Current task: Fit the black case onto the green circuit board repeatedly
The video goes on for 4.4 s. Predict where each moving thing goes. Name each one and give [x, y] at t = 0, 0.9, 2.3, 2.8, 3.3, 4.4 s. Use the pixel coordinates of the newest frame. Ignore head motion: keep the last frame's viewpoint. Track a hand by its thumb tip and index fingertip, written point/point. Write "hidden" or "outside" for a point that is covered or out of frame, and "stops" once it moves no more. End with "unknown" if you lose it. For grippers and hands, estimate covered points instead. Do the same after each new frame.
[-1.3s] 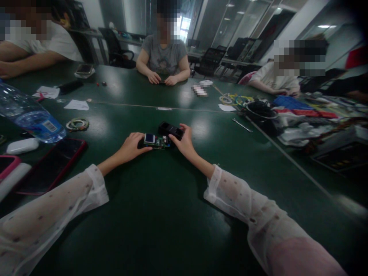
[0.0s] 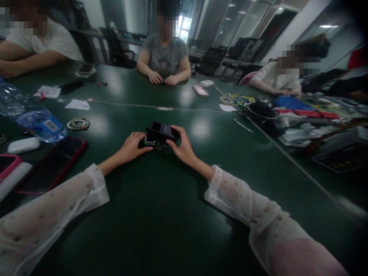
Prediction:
black plastic case cover: [163, 132] [156, 141] [175, 129] [175, 132] [174, 130] [157, 139]
left hand: [151, 148]/[149, 139] [152, 149]/[149, 130] [152, 148]/[148, 138] [152, 148]/[148, 138] [152, 148]/[148, 138] [151, 149]/[146, 128]
right hand: [168, 141]/[171, 127] [166, 144]/[171, 125] [175, 134]/[182, 127] [175, 133]/[186, 122] [175, 134]/[180, 124] [167, 141]/[166, 132]

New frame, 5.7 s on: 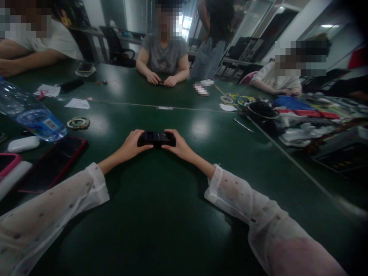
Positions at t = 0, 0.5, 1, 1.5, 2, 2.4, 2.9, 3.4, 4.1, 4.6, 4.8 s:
black plastic case cover: [157, 138] [162, 131] [173, 127] [177, 130] [177, 130] [172, 129] [162, 132] [157, 137] stops
left hand: [152, 146]/[148, 134] [151, 147]/[148, 135] [151, 147]/[148, 136] [152, 147]/[148, 136] [151, 147]/[149, 136] [151, 147]/[148, 136] [151, 147]/[148, 136] [152, 146]/[148, 127] [152, 146]/[149, 133] stops
right hand: [163, 147]/[165, 131] [166, 141]/[171, 128] [174, 135]/[181, 125] [177, 132]/[190, 120] [176, 134]/[187, 123] [174, 135]/[179, 125] [167, 142]/[168, 129] [165, 144]/[164, 130] [164, 143]/[167, 128] [161, 148]/[164, 133] [162, 148]/[164, 133]

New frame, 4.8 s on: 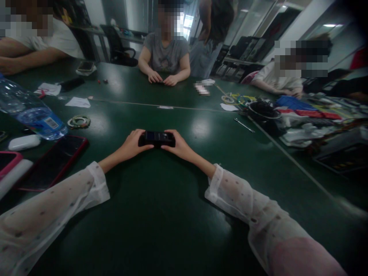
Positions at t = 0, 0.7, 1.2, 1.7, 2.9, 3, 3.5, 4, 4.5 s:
black plastic case cover: [157, 138] [158, 138] [167, 128] [176, 127] [174, 123] [171, 124] [161, 133] [156, 137] [157, 138]
right hand: [163, 148]/[164, 132] [162, 147]/[164, 131] [169, 136]/[175, 124] [176, 132]/[184, 124] [175, 132]/[182, 121] [173, 134]/[180, 121] [166, 142]/[167, 126] [163, 144]/[169, 124] [163, 147]/[164, 133]

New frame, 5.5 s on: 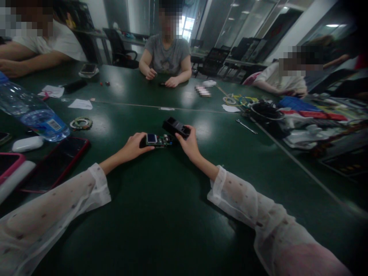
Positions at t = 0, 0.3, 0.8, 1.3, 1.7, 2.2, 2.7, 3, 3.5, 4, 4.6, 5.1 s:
black plastic case cover: [177, 128] [175, 130] [175, 131] [174, 129] [163, 133] [157, 137] [157, 137] [158, 136] [157, 140] stops
left hand: [153, 147]/[150, 139] [154, 148]/[150, 139] [154, 149]/[151, 139] [153, 150]/[150, 140] [152, 148]/[150, 137] [152, 149]/[148, 127] [152, 144]/[150, 127] [151, 144]/[149, 125] [153, 146]/[149, 131] stops
right hand: [177, 134]/[184, 125] [176, 136]/[182, 127] [176, 138]/[182, 127] [175, 135]/[182, 125] [169, 142]/[171, 126] [168, 143]/[167, 129] [166, 146]/[168, 128] [166, 147]/[167, 129] [165, 149]/[163, 134] stops

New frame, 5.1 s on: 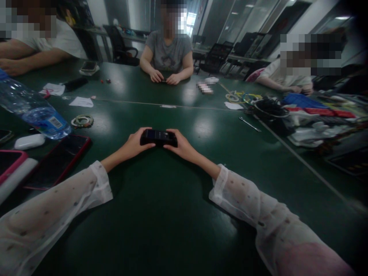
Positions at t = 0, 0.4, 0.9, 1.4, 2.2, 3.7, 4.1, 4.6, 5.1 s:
black plastic case cover: [159, 137] [160, 138] [176, 123] [176, 128] [176, 129] [160, 135] [158, 138] [159, 138] [163, 134]
right hand: [166, 147]/[166, 132] [166, 146]/[167, 131] [178, 133]/[186, 121] [178, 136]/[184, 126] [177, 136]/[185, 124] [167, 144]/[167, 128] [165, 148]/[164, 131] [166, 147]/[167, 132] [167, 144]/[171, 131]

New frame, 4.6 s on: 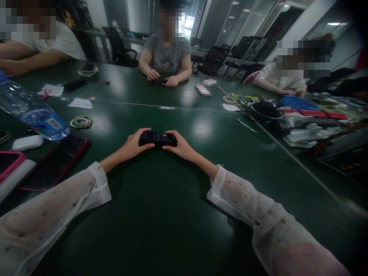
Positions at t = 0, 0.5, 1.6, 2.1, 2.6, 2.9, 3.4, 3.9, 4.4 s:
black plastic case cover: [158, 139] [161, 135] [168, 131] [172, 143] [167, 153] [157, 169] [149, 169] stops
green circuit board with small screen: hidden hidden [153, 149] [155, 174] [154, 177] [151, 175] hidden hidden hidden
left hand: [153, 145]/[151, 129] [152, 147]/[149, 129] [149, 158]/[149, 138] [150, 188]/[150, 163] [149, 191]/[150, 166] [146, 189]/[145, 161] [142, 187]/[145, 157] [138, 184]/[145, 162] [139, 186]/[144, 158]
right hand: [164, 148]/[165, 133] [165, 144]/[169, 132] [170, 139]/[175, 129] [175, 151]/[180, 138] [169, 166]/[177, 146] [163, 185]/[166, 159] [160, 183]/[159, 162] stops

